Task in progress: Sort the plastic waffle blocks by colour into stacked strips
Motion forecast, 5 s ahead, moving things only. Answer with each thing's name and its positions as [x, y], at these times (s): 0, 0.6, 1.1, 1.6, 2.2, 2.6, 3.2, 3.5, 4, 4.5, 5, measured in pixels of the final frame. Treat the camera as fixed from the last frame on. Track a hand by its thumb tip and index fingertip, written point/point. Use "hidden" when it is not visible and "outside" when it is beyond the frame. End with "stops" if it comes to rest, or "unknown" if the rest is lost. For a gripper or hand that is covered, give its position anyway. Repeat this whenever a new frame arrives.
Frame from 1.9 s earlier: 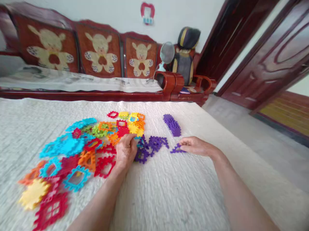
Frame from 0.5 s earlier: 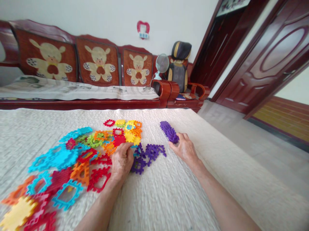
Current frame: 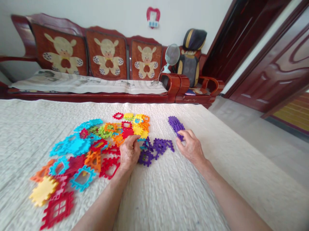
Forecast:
purple triangular waffle block: [170, 145] [170, 145] [170, 145] [173, 146] [167, 153] [175, 164] stops
purple square lattice waffle block: [160, 145] [160, 145] [160, 145] [160, 145] [160, 145] [158, 146] [164, 142] [170, 142] [169, 149] stops
right hand: [178, 138]/[177, 133] [175, 139]/[176, 133] [178, 139]/[186, 131] [171, 150]/[170, 138] [162, 155]/[161, 143] [164, 145]/[163, 140] [167, 140]/[165, 139] [168, 145]/[166, 139] [175, 154]/[161, 145] [172, 154]/[163, 144] [174, 154]/[164, 146]

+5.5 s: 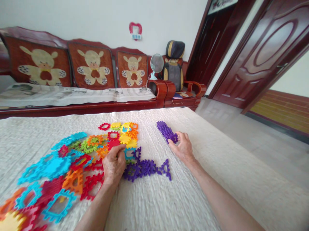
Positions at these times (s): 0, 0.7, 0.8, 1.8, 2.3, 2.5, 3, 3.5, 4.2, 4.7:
purple waffle block with round hole: [148, 167] [148, 167] [148, 167] [147, 162] [155, 153] [154, 152] [169, 139] [173, 139] [171, 142] [171, 142]
purple square frame waffle block: hidden hidden hidden [142, 167] [142, 167] [142, 167] [142, 167] [142, 167] [143, 166] [149, 153]
right hand: [170, 140]/[175, 132] [167, 143]/[174, 132] [167, 142]/[173, 132] [152, 169]/[142, 156] [161, 157]/[151, 147] [152, 156]/[153, 142] [165, 144]/[170, 130] [170, 142]/[177, 130] [147, 175]/[138, 160] [155, 160]/[147, 147]

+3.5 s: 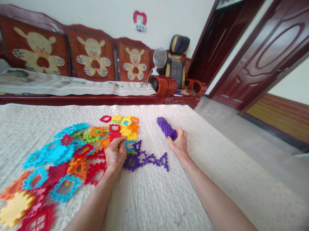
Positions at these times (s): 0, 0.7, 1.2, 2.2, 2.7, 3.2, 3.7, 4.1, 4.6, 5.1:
purple square frame waffle block: [142, 158] [143, 158] [150, 146] [156, 144] [154, 147] [174, 133] [174, 135] [174, 135] [172, 135] [171, 138]
right hand: [170, 137]/[177, 126] [147, 165]/[139, 152] [154, 152]/[148, 140] [157, 141]/[153, 138] [150, 149]/[154, 139] [171, 135]/[178, 125] [169, 137]/[179, 126] [169, 137]/[176, 128] [169, 137]/[176, 128] [137, 171]/[134, 157]

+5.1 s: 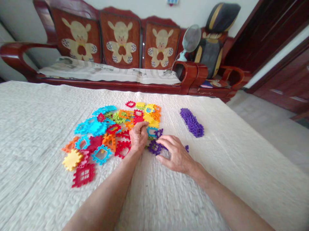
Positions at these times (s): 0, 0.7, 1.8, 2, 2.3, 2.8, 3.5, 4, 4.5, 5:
purple square waffle block: [155, 148] [175, 134] [198, 128] [200, 131] [198, 131] [198, 132] [198, 132] hidden hidden hidden
purple triangular waffle block: [171, 149] [171, 149] [171, 149] [171, 149] [171, 149] [171, 147] [180, 140] [177, 139] [176, 141] [199, 133]
right hand: [158, 156]/[156, 143] [177, 134]/[176, 127] [192, 130]/[204, 119] [197, 132]/[209, 122] [195, 134]/[205, 123] [171, 149]/[168, 139] [184, 144]/[177, 133] [175, 141]/[177, 133] [171, 144]/[175, 137] [197, 134]/[204, 125]

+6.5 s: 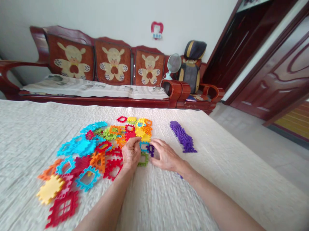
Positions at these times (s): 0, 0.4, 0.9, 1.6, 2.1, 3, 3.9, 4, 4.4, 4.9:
purple triangular waffle block: [181, 176] [181, 176] [181, 176] [181, 176] [181, 176] [181, 176] [179, 171] [179, 171] [182, 170] [182, 172]
purple triangular waffle block: [151, 150] [159, 143] [164, 147] [173, 145] [189, 148] [188, 150] [192, 151] stops
left hand: [136, 143]/[141, 139] [137, 142]/[141, 140] [136, 142]/[140, 140] [137, 143]/[140, 140] [137, 143]/[139, 140] [150, 154]/[156, 153] [150, 157]/[153, 156] stops
right hand: [152, 159]/[148, 144] [163, 142]/[157, 142] [161, 149]/[163, 142] [170, 150]/[174, 137] [185, 152]/[193, 140] [185, 151]/[191, 140] [179, 176]/[174, 160] [179, 175]/[174, 161] [181, 176]/[177, 161] [187, 182]/[177, 166]

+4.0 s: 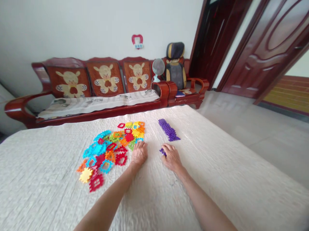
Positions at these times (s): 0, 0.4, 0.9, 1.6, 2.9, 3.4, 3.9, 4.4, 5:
purple triangular waffle block: [163, 151] [164, 151] [165, 153] [173, 139] [177, 139] stops
light blue waffle block: [105, 133] [105, 133] [105, 133] [105, 133] [105, 133] [106, 133] [106, 135] [104, 127] [124, 143]
left hand: [145, 148]/[147, 147] [144, 147]/[147, 146] [144, 147]/[147, 146] [144, 148]/[148, 147] [137, 141]/[141, 136] [106, 130]/[100, 132] [108, 132]/[107, 132] [104, 125]/[103, 121] [122, 143]/[125, 136]
right hand: [165, 155]/[161, 147] [166, 155]/[163, 147] [170, 158]/[163, 150] [171, 142]/[175, 133] [156, 139]/[155, 137] stops

